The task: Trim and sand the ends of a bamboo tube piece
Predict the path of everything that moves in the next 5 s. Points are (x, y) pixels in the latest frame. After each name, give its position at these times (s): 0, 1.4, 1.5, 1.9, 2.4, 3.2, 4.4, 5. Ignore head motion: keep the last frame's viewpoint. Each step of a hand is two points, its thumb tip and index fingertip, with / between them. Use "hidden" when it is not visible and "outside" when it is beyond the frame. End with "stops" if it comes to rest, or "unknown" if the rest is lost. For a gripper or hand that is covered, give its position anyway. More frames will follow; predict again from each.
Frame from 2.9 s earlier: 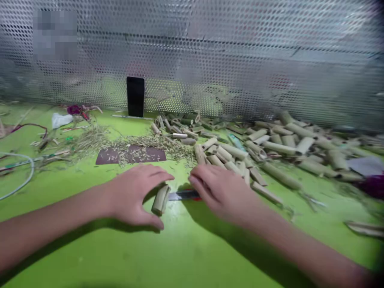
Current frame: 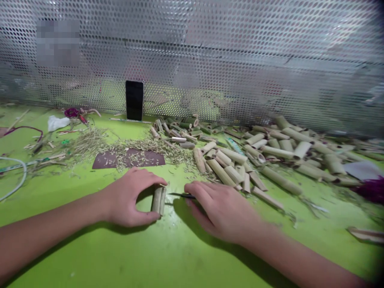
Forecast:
red utility knife: (187, 196) (236, 206) (237, 207) (236, 205) (236, 205) (237, 205) stops
left hand: (159, 214)/(167, 189) (164, 223)/(168, 188) (164, 224)/(168, 187) (163, 225)/(168, 188) (164, 228)/(169, 190) stops
right hand: (188, 196)/(185, 195) (184, 206)/(181, 216) (182, 207)/(181, 217) (182, 207)/(182, 217) (182, 207)/(181, 217) (183, 209)/(181, 217) (183, 209)/(181, 218) (181, 204)/(177, 209)

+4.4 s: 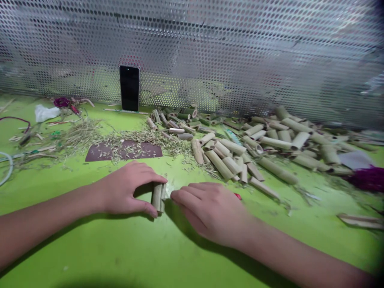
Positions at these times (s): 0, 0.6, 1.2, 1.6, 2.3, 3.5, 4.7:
short bamboo tube piece: (159, 197) (159, 198) (159, 200) (160, 199) (160, 204) stops
left hand: (163, 220)/(168, 183) (162, 220)/(167, 183) (163, 224)/(169, 186) (162, 220)/(168, 183) (158, 223)/(164, 193) (155, 223)/(163, 197) (155, 220)/(161, 196)
right hand: (181, 200)/(179, 209) (179, 196)/(175, 201) (180, 196)/(177, 203) (179, 195)/(179, 203) (179, 197)/(182, 208) (180, 195)/(180, 205) (182, 193)/(180, 205)

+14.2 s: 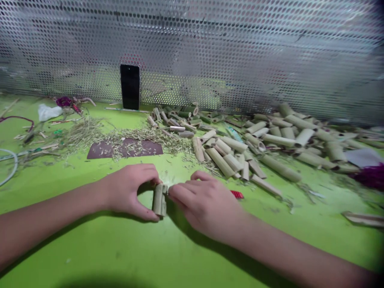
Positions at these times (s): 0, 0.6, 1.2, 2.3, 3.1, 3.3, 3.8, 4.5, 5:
short bamboo tube piece: (160, 200) (160, 204) (160, 204) (160, 204) (160, 205) (161, 205) (161, 200) (160, 195) (163, 192)
left hand: (157, 219)/(154, 194) (154, 220)/(153, 197) (155, 220)/(153, 196) (153, 219)/(154, 196) (154, 219)/(154, 196) (155, 220)/(154, 197) (150, 209)/(172, 185) (149, 193)/(164, 192) (155, 183)/(169, 171)
right hand: (177, 194)/(178, 206) (174, 197)/(176, 208) (175, 196)/(176, 206) (173, 198)/(177, 209) (176, 195)/(177, 206) (175, 197)/(177, 207) (179, 187)/(177, 193) (181, 191)/(178, 199) (177, 191)/(178, 198)

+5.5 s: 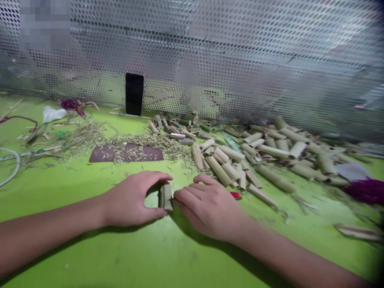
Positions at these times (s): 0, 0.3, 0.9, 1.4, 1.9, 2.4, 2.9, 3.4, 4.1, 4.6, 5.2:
short bamboo tube piece: (166, 197) (160, 207) (162, 207) (163, 208) (163, 208) (163, 210) (162, 209) (162, 208) (163, 210) (163, 209) (162, 212)
red utility knife: (236, 195) (236, 195) (230, 200) (235, 203) (239, 208) (239, 210) (241, 206) (242, 211) stops
left hand: (166, 210)/(173, 179) (158, 221)/(170, 192) (162, 227)/(170, 194) (159, 226)/(175, 193) (158, 222)/(169, 198) (158, 224)/(169, 198) (156, 223)/(170, 198) (158, 222)/(171, 196) (157, 224)/(172, 197) (156, 223)/(172, 198) (155, 226)/(171, 200)
right hand: (179, 197)/(180, 205) (181, 195)/(180, 204) (174, 211)/(182, 225) (174, 209)/(181, 222) (176, 209)/(180, 221) (175, 210)/(180, 222) (176, 210)/(181, 222) (176, 207)/(182, 219) stops

